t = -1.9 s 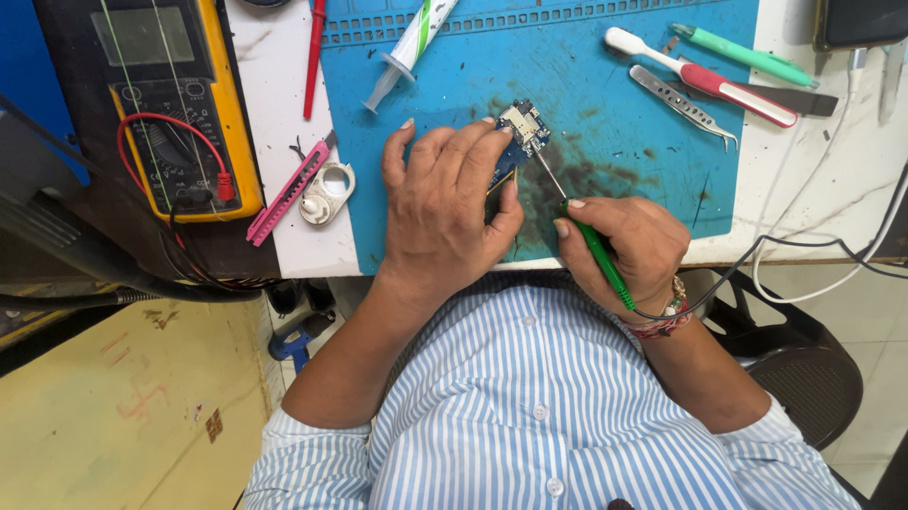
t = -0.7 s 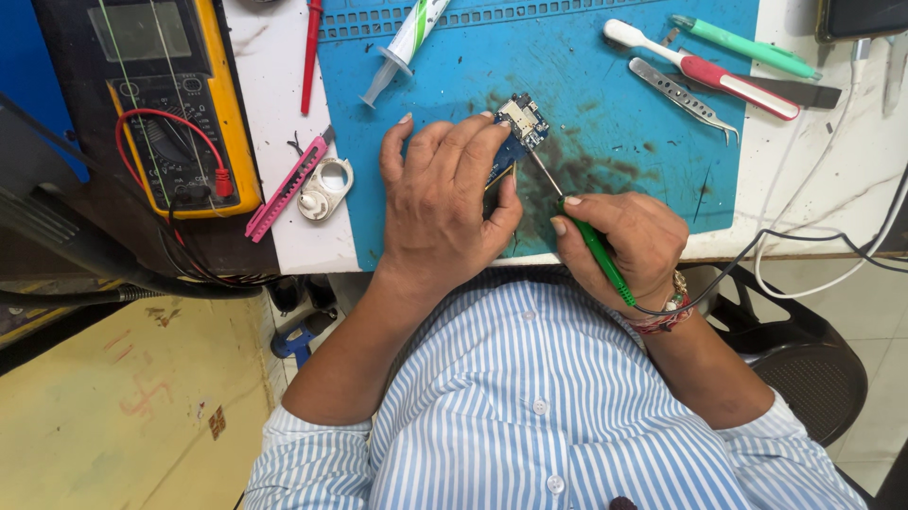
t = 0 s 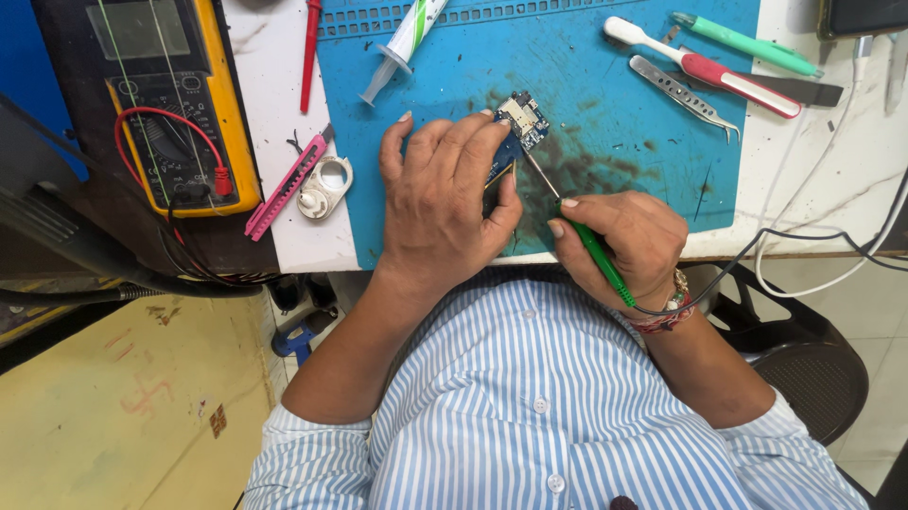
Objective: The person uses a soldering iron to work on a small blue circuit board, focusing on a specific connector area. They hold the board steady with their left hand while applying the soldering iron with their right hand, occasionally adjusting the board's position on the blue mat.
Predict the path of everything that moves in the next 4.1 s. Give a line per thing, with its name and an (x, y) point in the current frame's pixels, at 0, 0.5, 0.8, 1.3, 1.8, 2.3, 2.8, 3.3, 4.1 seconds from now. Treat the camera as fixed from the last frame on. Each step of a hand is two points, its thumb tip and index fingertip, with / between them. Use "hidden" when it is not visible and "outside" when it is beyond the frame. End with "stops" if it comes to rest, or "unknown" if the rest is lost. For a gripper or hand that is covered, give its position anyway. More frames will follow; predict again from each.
right hand: (556, 221)/(571, 206) (558, 219)/(572, 206) (562, 220)/(575, 208) (568, 220)/(579, 210) (571, 215)/(585, 206) (575, 213)/(586, 205) (571, 213)/(583, 203) (565, 214)/(580, 203) (563, 213)/(578, 200)

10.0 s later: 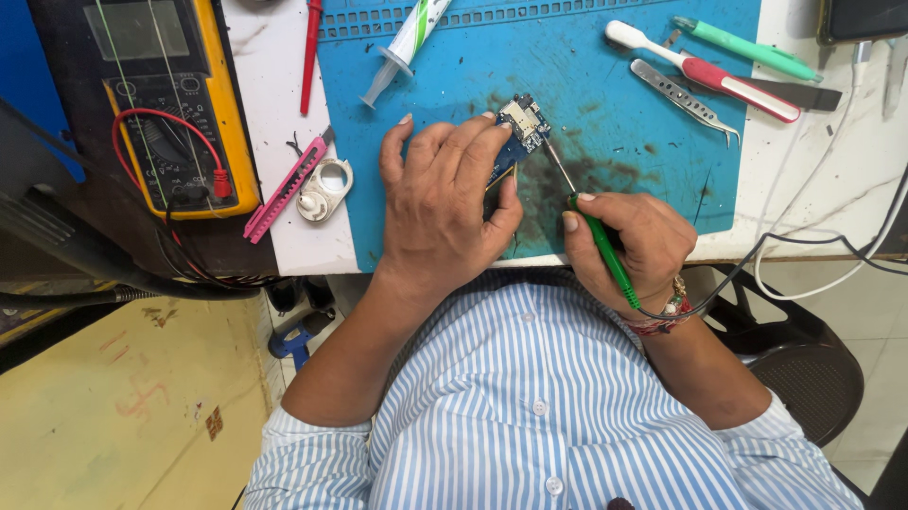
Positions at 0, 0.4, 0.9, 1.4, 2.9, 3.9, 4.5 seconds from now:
small blue circuit board: (511, 149) (511, 148) (500, 125) (488, 114) (492, 123) stops
green-handled soldering iron: (596, 228) (594, 229) (604, 225) (592, 244) (585, 243) stops
left hand: (511, 183)/(500, 125) (511, 183)/(500, 125) (491, 184)/(503, 144) (496, 177)/(504, 116) (505, 196)/(504, 159) stops
right hand: (572, 209)/(587, 199) (571, 211)/(586, 201) (584, 209)/(598, 200) (573, 227)/(584, 221) (564, 228)/(575, 218) stops

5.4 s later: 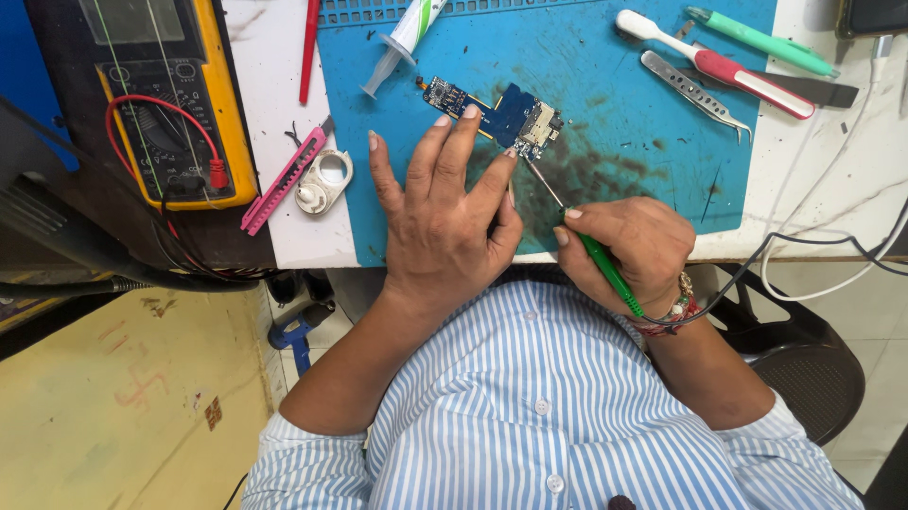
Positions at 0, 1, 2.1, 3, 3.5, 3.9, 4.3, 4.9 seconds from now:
small blue circuit board: (497, 118) (497, 118) (497, 120) (496, 120) (497, 125) (496, 119) (511, 123) (514, 146)
green-handled soldering iron: (586, 239) (593, 237) (591, 243) (589, 237) (588, 242) (600, 242) (623, 232) (621, 229)
left hand: (507, 194)/(507, 158) (507, 195)/(505, 158) (508, 196)/(506, 157) (507, 195)/(505, 156) (508, 197)/(506, 158) (506, 198)/(504, 155) (499, 172)/(508, 100) (493, 160)/(524, 84)
right hand: (563, 226)/(578, 215) (569, 224)/(580, 213) (569, 225)/(580, 215) (565, 223)/(578, 211) (563, 223)/(577, 212) (578, 227)/(591, 216) (606, 219)/(619, 204) (604, 216)/(619, 201)

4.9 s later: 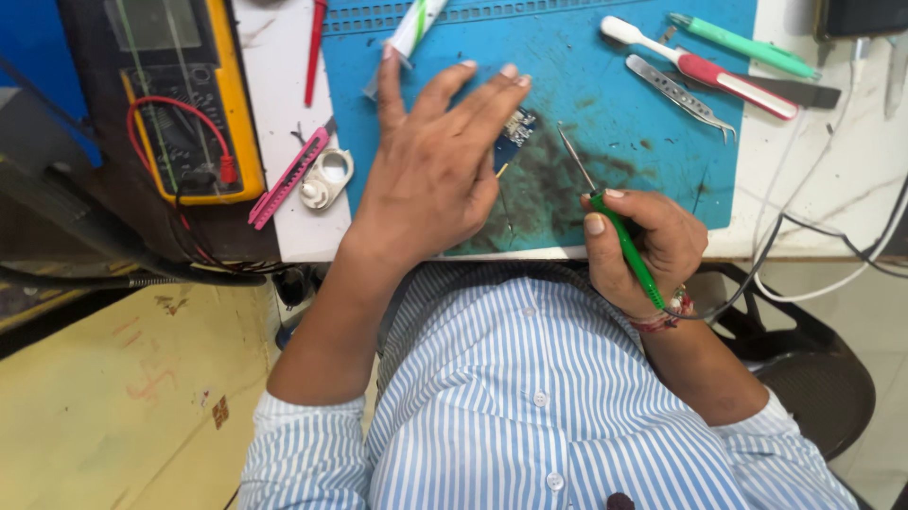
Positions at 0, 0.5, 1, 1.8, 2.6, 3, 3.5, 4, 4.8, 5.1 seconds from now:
small blue circuit board: (508, 144) (510, 182) (517, 176) (514, 173) stops
green-handled soldering iron: (616, 224) (593, 239) (594, 227) (579, 231) (580, 227) stops
left hand: (489, 158)/(516, 84) (496, 183)/(501, 149) (493, 180)/(500, 153) (495, 179)/(499, 155) (491, 176)/(496, 150) stops
right hand: (599, 212)/(613, 197) (573, 223)/(587, 211) (568, 213)/(585, 203) (549, 214)/(568, 203) (548, 212)/(565, 201) stops

